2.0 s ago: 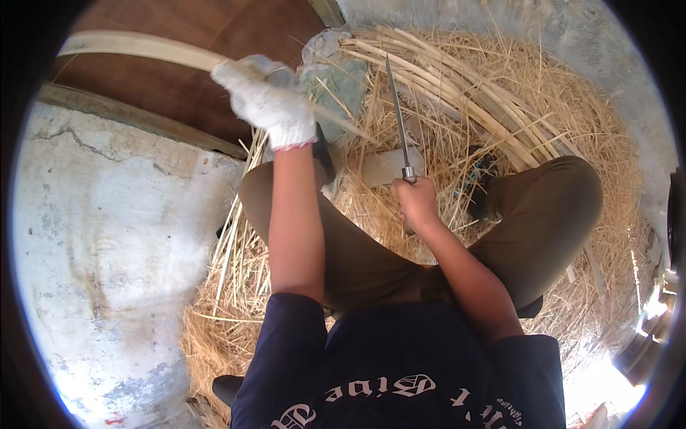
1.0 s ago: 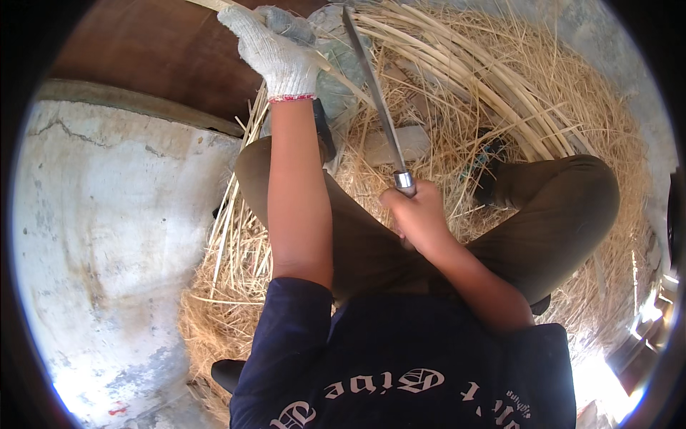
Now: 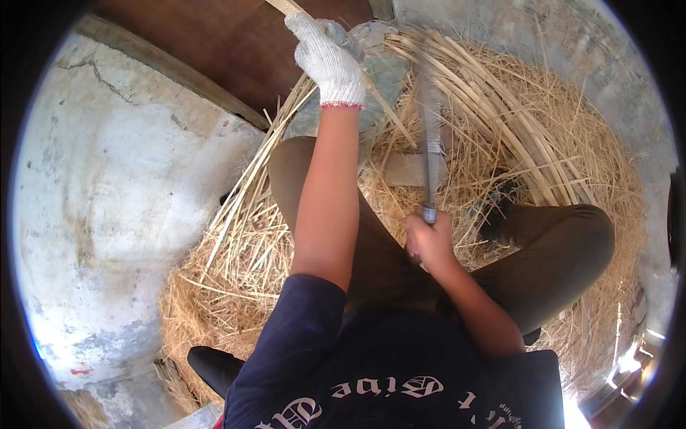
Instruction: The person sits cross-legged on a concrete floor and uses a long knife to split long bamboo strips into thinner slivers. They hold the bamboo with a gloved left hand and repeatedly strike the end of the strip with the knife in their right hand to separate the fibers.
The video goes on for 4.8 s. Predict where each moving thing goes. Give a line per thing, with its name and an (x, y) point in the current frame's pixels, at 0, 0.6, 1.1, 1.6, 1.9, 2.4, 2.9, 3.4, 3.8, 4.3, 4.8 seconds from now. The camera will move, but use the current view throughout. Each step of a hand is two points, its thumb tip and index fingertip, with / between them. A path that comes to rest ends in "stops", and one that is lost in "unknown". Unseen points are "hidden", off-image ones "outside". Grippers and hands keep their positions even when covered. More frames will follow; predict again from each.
long knife with wooden handle: (430, 145) (402, 148) (426, 138) (411, 140) (421, 137) (415, 144) (402, 159) (411, 148) (415, 149) (435, 141) (458, 138)
long flat bamboo strip: (348, 62) (337, 67) (331, 63) (337, 69) (339, 67) (336, 65) (336, 66) (332, 67) (336, 67) stops
left hand: (282, 22)/(327, 43) (268, 31)/(314, 40) (267, 31)/(305, 34) (263, 31)/(312, 36) (263, 30)/(313, 39) (259, 29)/(310, 40) (266, 30)/(318, 41) (257, 40)/(312, 52) (258, 42)/(312, 54) (259, 39)/(314, 46) (261, 36)/(318, 43)
right hand: (406, 218)/(415, 226) (406, 219)/(414, 230) (412, 213)/(418, 225) (405, 217)/(412, 230) (409, 215)/(414, 227) (402, 219)/(408, 229) (398, 226)/(407, 232) (410, 217)/(418, 227) (409, 217)/(417, 227) (413, 214)/(420, 221) (421, 211)/(425, 225)

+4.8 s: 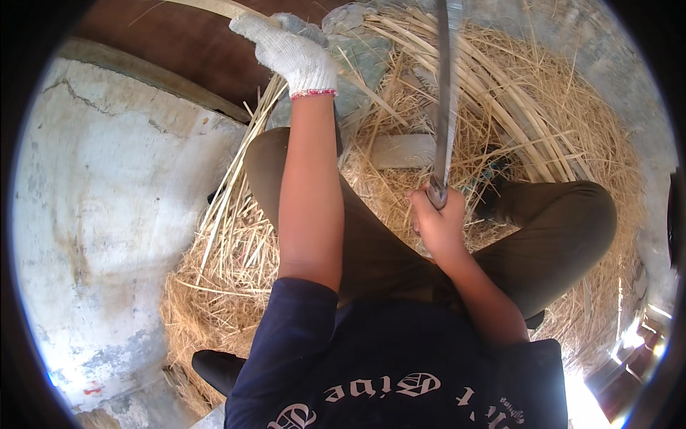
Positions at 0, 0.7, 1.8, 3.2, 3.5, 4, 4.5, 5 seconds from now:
long knife with wooden handle: (445, 118) (385, 141) (403, 131) (399, 118) (396, 139) (389, 140) (411, 126) (436, 112)
long flat bamboo strip: (311, 54) (312, 49) (329, 45) (322, 54) (322, 54) (310, 56) (318, 55) (311, 57)
left hand: (225, 32)/(286, 31) (233, 29)/(286, 33) (216, 7)/(273, 16) (209, 5)/(272, 28) (208, 8)/(273, 36) (201, 13)/(266, 40) (196, 16)/(260, 38) (193, 26)/(263, 38)
right hand: (411, 197)/(417, 211) (392, 214)/(399, 222) (401, 204)/(408, 213) (402, 202)/(411, 214) (401, 208)/(412, 218) (399, 214)/(408, 225) (402, 205)/(412, 215) (406, 199)/(411, 211)

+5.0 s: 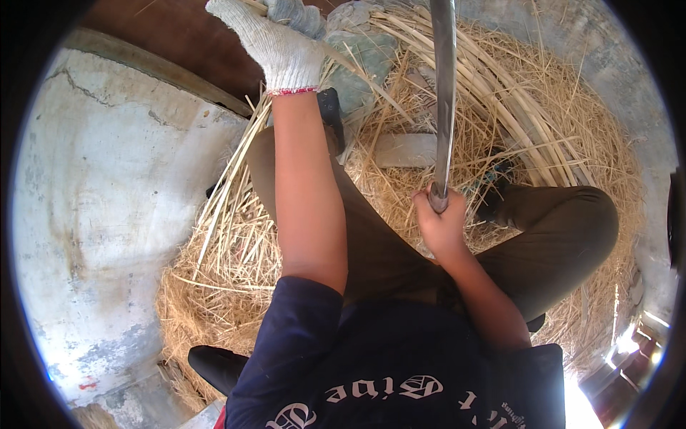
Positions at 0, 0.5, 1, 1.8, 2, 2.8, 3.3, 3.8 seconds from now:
long knife with wooden handle: (446, 113) (413, 120) (404, 128) (403, 127) (415, 109) (412, 111) (410, 125) (422, 115)
long flat bamboo strip: (326, 49) (339, 49) (345, 51) (341, 39) (345, 29) (353, 15) (350, 14) (364, 16)
left hand: (204, 11)/(277, 27) (215, 1)/(280, 22) outside/(292, 4) outside outside outside outside outside
right hand: (412, 199)/(417, 211) (410, 192)/(416, 201) (402, 196)/(411, 205) (398, 187)/(412, 200) (410, 178)/(418, 192) (412, 175)/(418, 185) (406, 182)/(415, 191) (415, 177)/(420, 189)

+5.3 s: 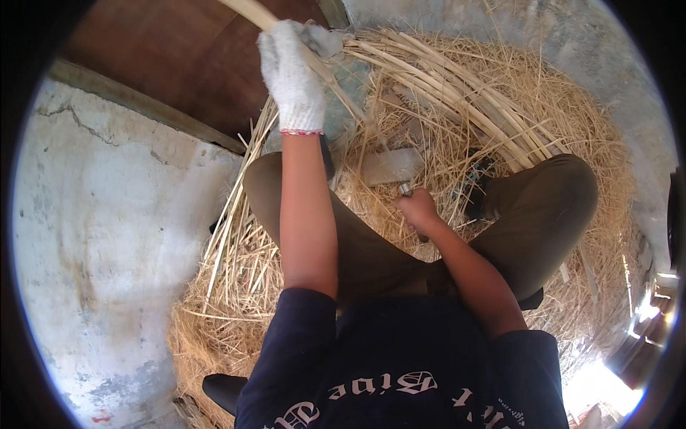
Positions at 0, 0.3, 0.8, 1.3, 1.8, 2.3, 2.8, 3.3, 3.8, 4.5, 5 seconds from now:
long knife with wooden handle: (396, 166) (370, 145) (416, 138) (422, 127) (379, 145) (375, 151) (370, 159) (375, 160) (354, 141) (363, 109) (326, 132)
long flat bamboo strip: (313, 61) (265, 71) (194, 164) (290, 73) (302, 72) (290, 82) (289, 81) (289, 87) (241, 122) (260, 120) (248, 134)
left hand: (288, 22)/(299, 25) (201, 46)/(235, 53) (76, 321)/(105, 320) (254, 50)/(275, 53) (221, 43)/(274, 67) (205, 56)/(260, 80) (198, 58)/(256, 79) (191, 70)/(254, 83) (112, 207)/(171, 176) (110, 233)/(148, 205) (102, 261)/(139, 245)
right hand: (396, 199)/(403, 205) (389, 196)/(395, 202) (410, 180)/(410, 190) (409, 171)/(415, 177) (389, 198)/(398, 209) (387, 214)/(394, 226) (389, 211)/(396, 222) (391, 205)/(398, 212) (399, 184)/(406, 190) (404, 170)/(410, 172) (401, 168)/(406, 165)

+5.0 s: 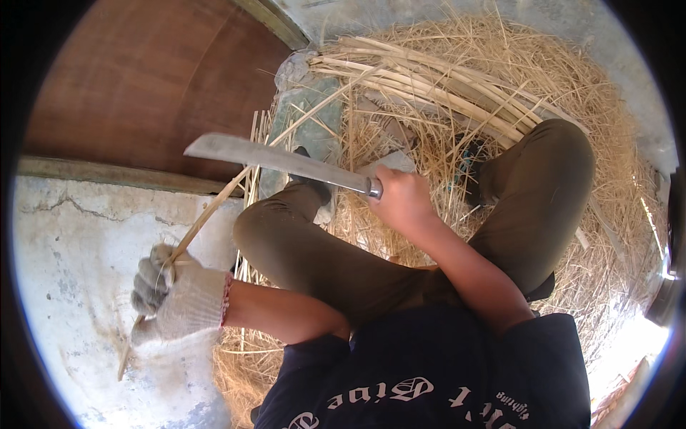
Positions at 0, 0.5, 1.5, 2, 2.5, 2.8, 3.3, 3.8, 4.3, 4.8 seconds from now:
long knife with wooden handle: (300, 166) (346, 117) outside (326, 33) (316, 18) outside (364, 23) (357, 70) (353, 84) (373, 90)
long flat bamboo strip: (223, 195) (225, 203) (259, 155) (241, 70) (279, 17) (353, 14) (382, 125) (258, 125) (267, 90) (262, 93)
left hand: (130, 329)/(156, 312) (132, 363)/(153, 352) (144, 195)/(147, 207) (132, 27)/(141, 27) outside/(222, 4) (360, 110)/(319, 74) (399, 131)/(379, 121) (217, 112)/(224, 112) (223, 49)/(234, 47) (186, 44)/(217, 43)
right hand: (381, 181)/(387, 176) (408, 164)/(415, 159) (470, 29)/(499, 49) (358, 134)/(390, 126) (346, 95)/(362, 103) (354, 56)/(373, 68) (354, 64)/(363, 66) (342, 101)/(355, 98) (342, 114)/(353, 111) (367, 123)/(388, 121)

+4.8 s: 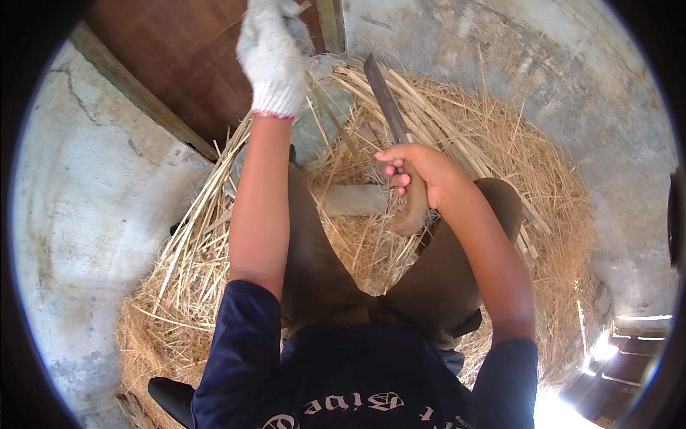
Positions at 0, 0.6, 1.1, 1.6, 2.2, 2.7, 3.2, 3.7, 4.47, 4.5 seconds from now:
long knife with wooden handle: (398, 129) (358, 172) (349, 171) (370, 141) (349, 170) (355, 159) (344, 185) (372, 151) (349, 173) (349, 171)
long flat bamboo strip: (311, 82) (346, 75) (340, 82) (327, 73) (324, 72) (318, 79) (322, 75) (312, 73) (315, 68) (315, 67)
left hand: outside/(304, 14) outside/(335, 1) outside/(322, 7) outside/(314, 12) outside/(310, 18) outside/(293, 22) outside/(303, 19) outside/(291, 20) outside/(302, 20) outside/(302, 20)
right hand: (378, 153)/(396, 159) (344, 215)/(352, 222) (345, 215)/(348, 225) (352, 194)/(353, 206) (338, 210)/(348, 218) (347, 202)/(349, 211) (333, 217)/(342, 223) (351, 198)/(354, 208) (335, 203)/(346, 213) (335, 203)/(346, 213)

